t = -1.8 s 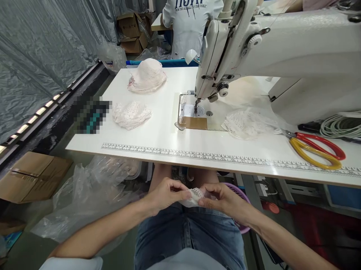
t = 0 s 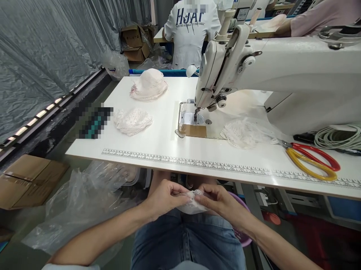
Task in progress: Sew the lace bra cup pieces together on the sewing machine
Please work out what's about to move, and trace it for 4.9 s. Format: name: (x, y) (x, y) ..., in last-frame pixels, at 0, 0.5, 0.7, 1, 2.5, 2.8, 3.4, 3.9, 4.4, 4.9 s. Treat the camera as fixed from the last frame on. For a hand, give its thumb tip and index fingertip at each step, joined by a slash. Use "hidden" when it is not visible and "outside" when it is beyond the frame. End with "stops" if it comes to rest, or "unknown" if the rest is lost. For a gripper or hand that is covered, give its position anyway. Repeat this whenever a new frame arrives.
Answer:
white lace bra cup: (192, 202) (188, 188) (177, 175) (184, 139) (189, 122) (190, 114) (189, 115) (188, 111) (186, 133) (175, 142)
left hand: (194, 199)/(195, 198) (189, 176)/(187, 181) (192, 148)/(186, 153) (194, 124)/(193, 127) (190, 124)/(189, 122) unknown
right hand: (195, 195)/(203, 204) (192, 179)/(203, 190) (195, 158)/(204, 172) (215, 131)/(206, 131) (200, 132)/(195, 125) (202, 132)/(197, 128) (203, 133)/(198, 132) (201, 131)/(197, 127) (216, 147)/(213, 150) (168, 187)/(165, 161)

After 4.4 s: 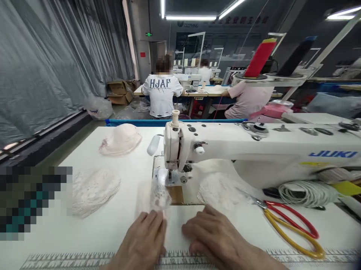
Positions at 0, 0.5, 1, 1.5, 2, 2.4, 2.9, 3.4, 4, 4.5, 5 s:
white lace bra cup: (159, 200) (143, 223) outside outside outside outside (132, 239) (148, 190) (150, 188) (149, 185) (151, 175)
left hand: (169, 233)/(169, 220) (112, 263)/(133, 238) outside outside outside outside (154, 206)/(151, 204) (165, 172)/(163, 168) (170, 191)/(171, 186) (168, 187)/(173, 184) (169, 181)/(170, 177)
right hand: (190, 238)/(189, 232) outside outside outside outside outside (166, 229)/(168, 229) (178, 195)/(165, 195) (185, 198)/(174, 197) (182, 197)/(174, 198) (177, 194)/(171, 190)

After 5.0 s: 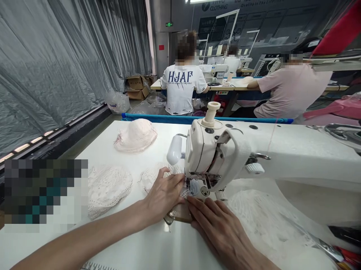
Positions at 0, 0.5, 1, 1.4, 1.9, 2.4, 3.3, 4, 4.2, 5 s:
white lace bra cup: (164, 182) (163, 176) (163, 175) (163, 172) (158, 172) (184, 247) outside hidden outside outside
white lace and mesh panel: (261, 214) (261, 214) (261, 214) (261, 214) (261, 214) (265, 222) (260, 224) (278, 239) stops
left hand: (185, 192)/(186, 188) (182, 195)/(187, 199) (185, 197)/(188, 200) (184, 192)/(187, 195) (179, 183)/(187, 180) outside outside/(182, 242) unknown
right hand: (196, 215)/(188, 206) (197, 216)/(188, 206) (196, 217)/(188, 207) (194, 216)/(187, 204) (189, 221)/(191, 210) (287, 238)/(274, 237) (252, 265)/(241, 230) outside outside outside

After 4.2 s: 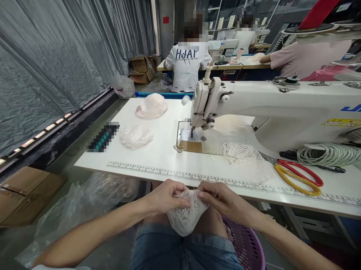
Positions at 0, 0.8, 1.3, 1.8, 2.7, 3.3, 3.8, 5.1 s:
white lace bra cup: (187, 212) (191, 203) (198, 159) (197, 152) (196, 141) (199, 139) (199, 139) (197, 137)
left hand: (195, 207)/(191, 204) (189, 195)/(182, 198) (185, 141)/(184, 143) (190, 142)/(193, 145) (192, 138)/(192, 141) (194, 140)/(195, 139) (196, 144)/(196, 144) (193, 144)/(195, 147)
right hand: (198, 192)/(204, 203) (198, 186)/(206, 198) (201, 141)/(203, 148) (205, 140)/(200, 140) (196, 150)/(196, 142) (204, 140)/(200, 143) (206, 142)/(200, 148) (201, 150)/(197, 152)

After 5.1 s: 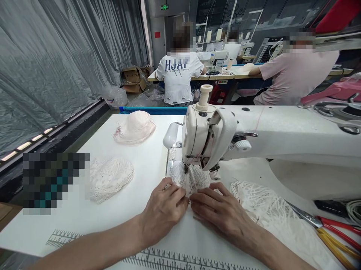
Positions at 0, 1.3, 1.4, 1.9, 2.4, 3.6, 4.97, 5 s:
white lace bra cup: (191, 181) (183, 168) (184, 168) (181, 161) (168, 183) (155, 224) (160, 223) (161, 223)
left hand: (185, 195)/(189, 200) (182, 181)/(184, 186) (181, 181)/(184, 186) (178, 172)/(184, 171) (158, 207)/(169, 210) (176, 190)/(179, 183) (168, 186)/(176, 183) (169, 187)/(176, 188)
right hand: (198, 209)/(193, 209) (192, 204)/(189, 188) (192, 203)/(189, 187) (195, 198)/(191, 187) (185, 217)/(186, 193) (197, 213)/(189, 216) stops

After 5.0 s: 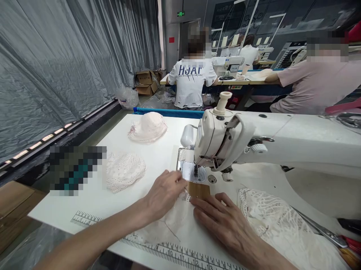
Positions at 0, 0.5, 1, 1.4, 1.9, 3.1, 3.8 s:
white lace bra cup: (171, 218) (183, 179) (172, 162) (175, 162) (176, 158) (167, 219) outside
left hand: (180, 186)/(186, 187) (187, 178)/(191, 178) (189, 173)/(192, 175) (191, 182)/(194, 189) (189, 177)/(193, 181) (150, 240)/(151, 240) outside
right hand: (206, 212)/(198, 217) (202, 201)/(195, 191) (199, 201)/(195, 184) (201, 202)/(195, 189) (200, 200)/(195, 187) (174, 248)/(181, 257) outside

